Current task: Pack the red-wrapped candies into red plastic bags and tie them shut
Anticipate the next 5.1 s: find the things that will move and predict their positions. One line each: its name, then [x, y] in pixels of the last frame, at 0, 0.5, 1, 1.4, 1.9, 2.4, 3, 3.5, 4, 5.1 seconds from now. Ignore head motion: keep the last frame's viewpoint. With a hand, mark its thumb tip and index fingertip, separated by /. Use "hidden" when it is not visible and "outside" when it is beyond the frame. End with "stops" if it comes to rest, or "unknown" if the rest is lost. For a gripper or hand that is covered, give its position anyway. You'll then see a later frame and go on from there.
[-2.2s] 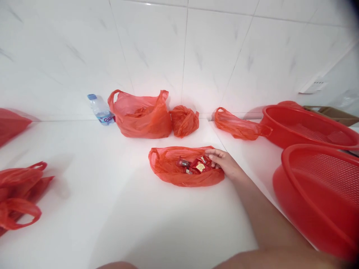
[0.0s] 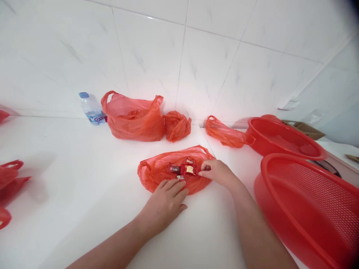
left hand: [184, 205]/[188, 195] [183, 202]/[187, 203] [181, 197]/[187, 197] [174, 172]/[180, 172] [171, 170]/[176, 172] [183, 180]/[182, 178] [166, 170]/[174, 167] [166, 171]/[173, 168] [168, 168]/[174, 162] [164, 168]/[171, 164]
right hand: [201, 173]/[204, 174] [199, 166]/[201, 169] [198, 165]/[195, 165] [196, 164]/[190, 163] [196, 164]/[192, 162] [196, 163]/[191, 162] [200, 162]/[196, 163] [194, 164]/[191, 164] [195, 164]/[194, 163] [190, 165]/[189, 162]

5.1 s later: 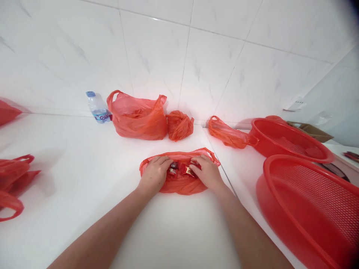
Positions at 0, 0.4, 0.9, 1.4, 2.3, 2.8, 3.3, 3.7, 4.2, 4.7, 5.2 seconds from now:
left hand: [166, 166]/[173, 163] [162, 162]/[163, 153] [169, 164]/[172, 160] [173, 170]/[174, 168] [171, 170]/[174, 171] [172, 171]/[176, 171] [170, 165]/[176, 161] [170, 167]/[174, 161] [168, 167]/[172, 162] stops
right hand: [192, 165]/[191, 161] [198, 161]/[197, 150] [201, 159]/[196, 155] [200, 161]/[196, 162] [196, 164]/[194, 164] [198, 163]/[195, 159] [189, 172]/[193, 169] [190, 173]/[192, 170] [192, 172]/[193, 168] [198, 162]/[193, 158] [194, 164]/[192, 163]

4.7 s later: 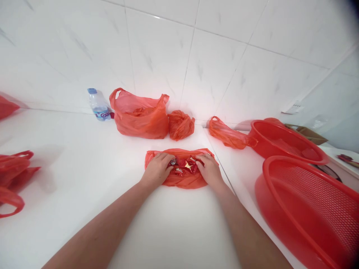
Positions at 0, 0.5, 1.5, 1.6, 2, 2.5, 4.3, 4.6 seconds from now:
red plastic bag with candies: [181, 168] [181, 169] [182, 167] [180, 168] [180, 167] [179, 167] [173, 165] [172, 166]
left hand: [171, 166]/[175, 161] [172, 165]/[176, 162] [192, 158]/[189, 166] [193, 160]/[190, 166] [190, 160]/[189, 167] [182, 157]/[185, 157] unknown
right hand: [199, 161]/[194, 157] [195, 163]/[192, 162] [194, 162]/[197, 165] [193, 163]/[197, 166] [192, 165]/[191, 167] [197, 159]/[195, 157] [213, 156]/[207, 156] [210, 155]/[206, 157]

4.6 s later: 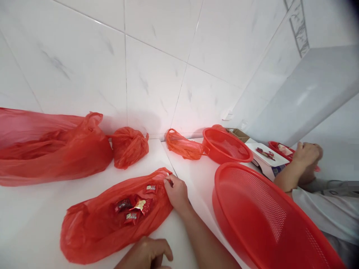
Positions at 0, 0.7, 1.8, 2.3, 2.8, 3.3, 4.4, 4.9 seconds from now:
red plastic bag with candies: [117, 216] [117, 216] [118, 216] [120, 215] [129, 208] stops
left hand: outside/[171, 264] [168, 266]/[173, 263] outside outside outside [132, 210]/[139, 208] [129, 209]/[136, 201] [127, 242]/[137, 232]
right hand: [168, 181]/[163, 184] [169, 178]/[165, 178] [165, 176]/[162, 177] [165, 177]/[163, 174] [170, 178]/[167, 174] [157, 191]/[150, 183] [147, 204]/[151, 209] [162, 222]/[157, 227]

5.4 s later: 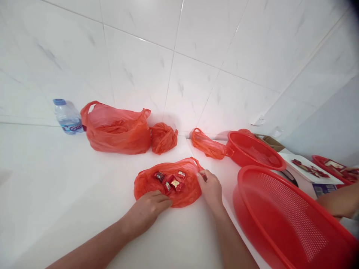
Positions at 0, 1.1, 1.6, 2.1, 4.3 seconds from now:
red plastic bag with candies: [169, 184] [174, 183] [177, 184] [176, 187] [174, 180]
left hand: [166, 205]/[175, 208] [174, 178]/[175, 179] [156, 196]/[165, 190] unknown
right hand: [198, 174]/[199, 175] [206, 170]/[205, 173] [209, 171]/[213, 163] [194, 179]/[192, 182] [205, 171]/[200, 167]

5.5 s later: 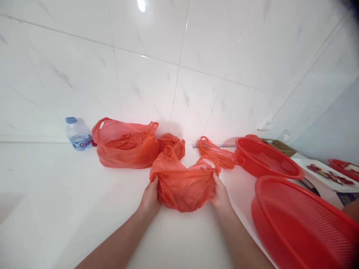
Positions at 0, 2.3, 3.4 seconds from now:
red plastic bag with candies: [183, 185] [190, 192] [191, 194]
left hand: [159, 175]/[164, 173] [185, 169]/[185, 168] [183, 172]/[185, 172]
right hand: [213, 171]/[207, 169] [194, 175]/[189, 170] [195, 178]/[192, 172]

